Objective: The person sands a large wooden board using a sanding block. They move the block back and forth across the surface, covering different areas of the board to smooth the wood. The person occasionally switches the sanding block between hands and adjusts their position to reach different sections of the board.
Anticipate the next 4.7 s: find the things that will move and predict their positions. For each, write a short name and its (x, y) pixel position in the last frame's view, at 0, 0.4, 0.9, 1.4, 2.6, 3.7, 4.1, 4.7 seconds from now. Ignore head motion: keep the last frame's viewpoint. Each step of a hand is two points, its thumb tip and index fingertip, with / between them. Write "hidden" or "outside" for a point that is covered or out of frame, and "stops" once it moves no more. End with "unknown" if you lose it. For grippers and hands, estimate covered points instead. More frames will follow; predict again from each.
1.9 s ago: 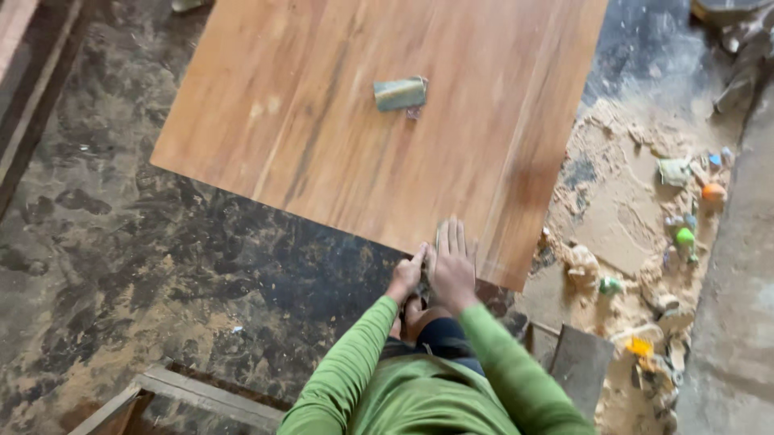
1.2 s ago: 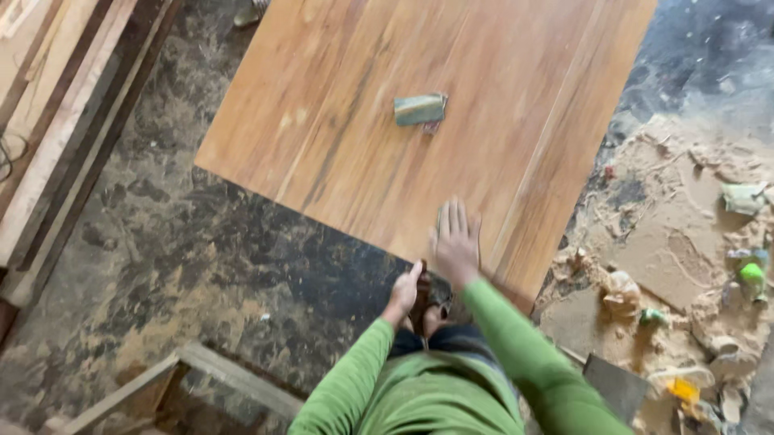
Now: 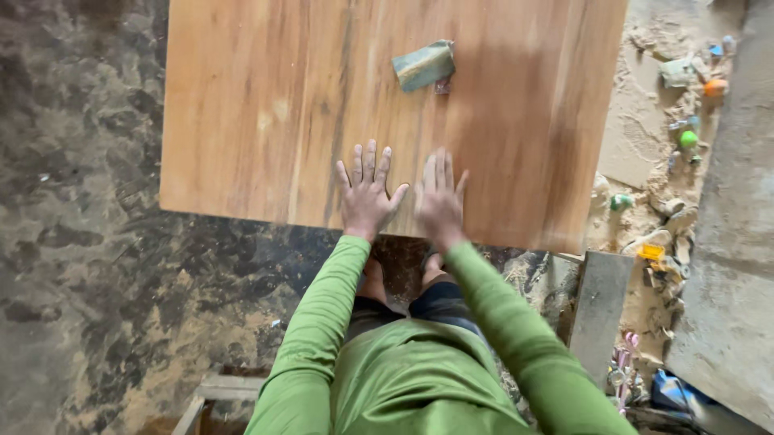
small grey-green sanding block: (437, 173) (434, 162) (440, 171) (440, 174) (430, 159) (395, 191) (402, 176) (416, 137)
left hand: (406, 187)/(387, 148) (405, 185)/(383, 147) (414, 172)/(399, 129) (413, 173)/(401, 131) (408, 185)/(401, 143) (421, 217)/(406, 172) (429, 202)/(412, 155) (443, 170)/(426, 120)
right hand: (416, 193)/(432, 163) (414, 182)/(429, 154) (420, 177)/(442, 151) (418, 178)/(442, 152) (424, 157)/(453, 138) (452, 145)/(491, 124) (456, 142)/(494, 121) (461, 138)/(500, 116)

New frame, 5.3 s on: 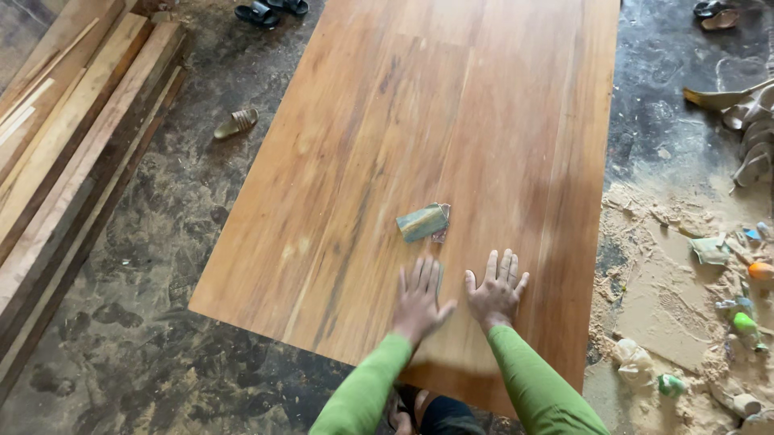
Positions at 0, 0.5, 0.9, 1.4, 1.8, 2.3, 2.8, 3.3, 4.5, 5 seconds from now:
small grey-green sanding block: (428, 279) (424, 302) (418, 325) (427, 326) (439, 298) (441, 297) (433, 282) (429, 283) (428, 296) (436, 294)
left hand: (455, 306)/(434, 265) (454, 329)/(433, 285) (447, 346)/(425, 302) (456, 351)/(434, 308) (468, 322)/(442, 284) (471, 320)/(444, 287) (455, 299)/(431, 272) (454, 297)/(428, 271) (461, 314)/(430, 282) (469, 310)/(436, 280)
right hand: (469, 274)/(498, 253) (468, 276)/(497, 255) (466, 277)/(494, 256) (471, 278)/(498, 256) (471, 282)/(496, 258) (474, 294)/(497, 269) (474, 306)/(496, 281) (476, 314)/(498, 287) stops

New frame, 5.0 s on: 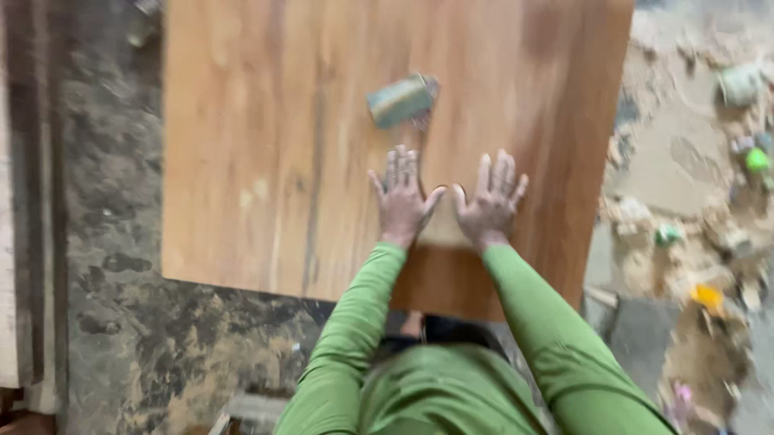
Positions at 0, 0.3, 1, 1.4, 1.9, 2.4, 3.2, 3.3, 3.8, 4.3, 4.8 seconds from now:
small grey-green sanding block: (405, 170) (400, 184) (403, 148) (400, 178) (393, 177) (390, 192) (404, 160) (407, 190) (411, 182) (402, 168) (385, 156)
left hand: (443, 190)/(407, 152) (442, 201)/(404, 160) (446, 172)/(412, 125) (440, 199)/(405, 156) (438, 196)/(398, 154) (436, 208)/(394, 170) (454, 185)/(409, 150) (453, 206)/(411, 171) (458, 200)/(419, 163) (446, 190)/(407, 155) (430, 170)/(389, 134)

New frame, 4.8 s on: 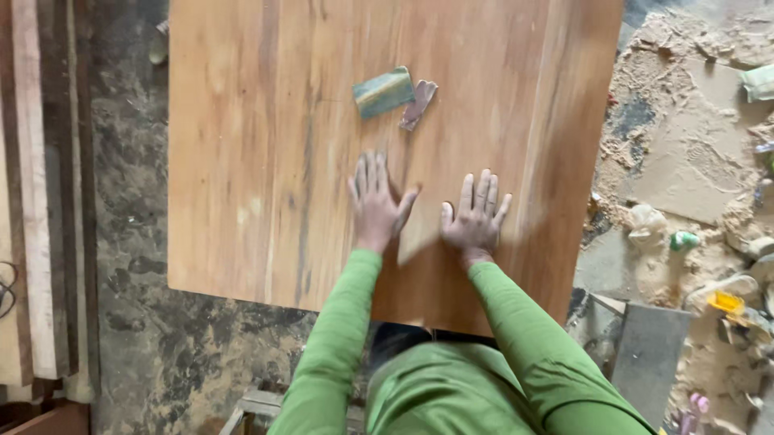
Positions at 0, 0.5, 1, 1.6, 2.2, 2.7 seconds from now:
small grey-green sanding block: (371, 175) (374, 178) (368, 170) (369, 158) (374, 154) (373, 163)
right hand: (446, 205)/(472, 176) (445, 210)/(471, 181) (446, 217)/(468, 187) (449, 219)/(472, 191) stops

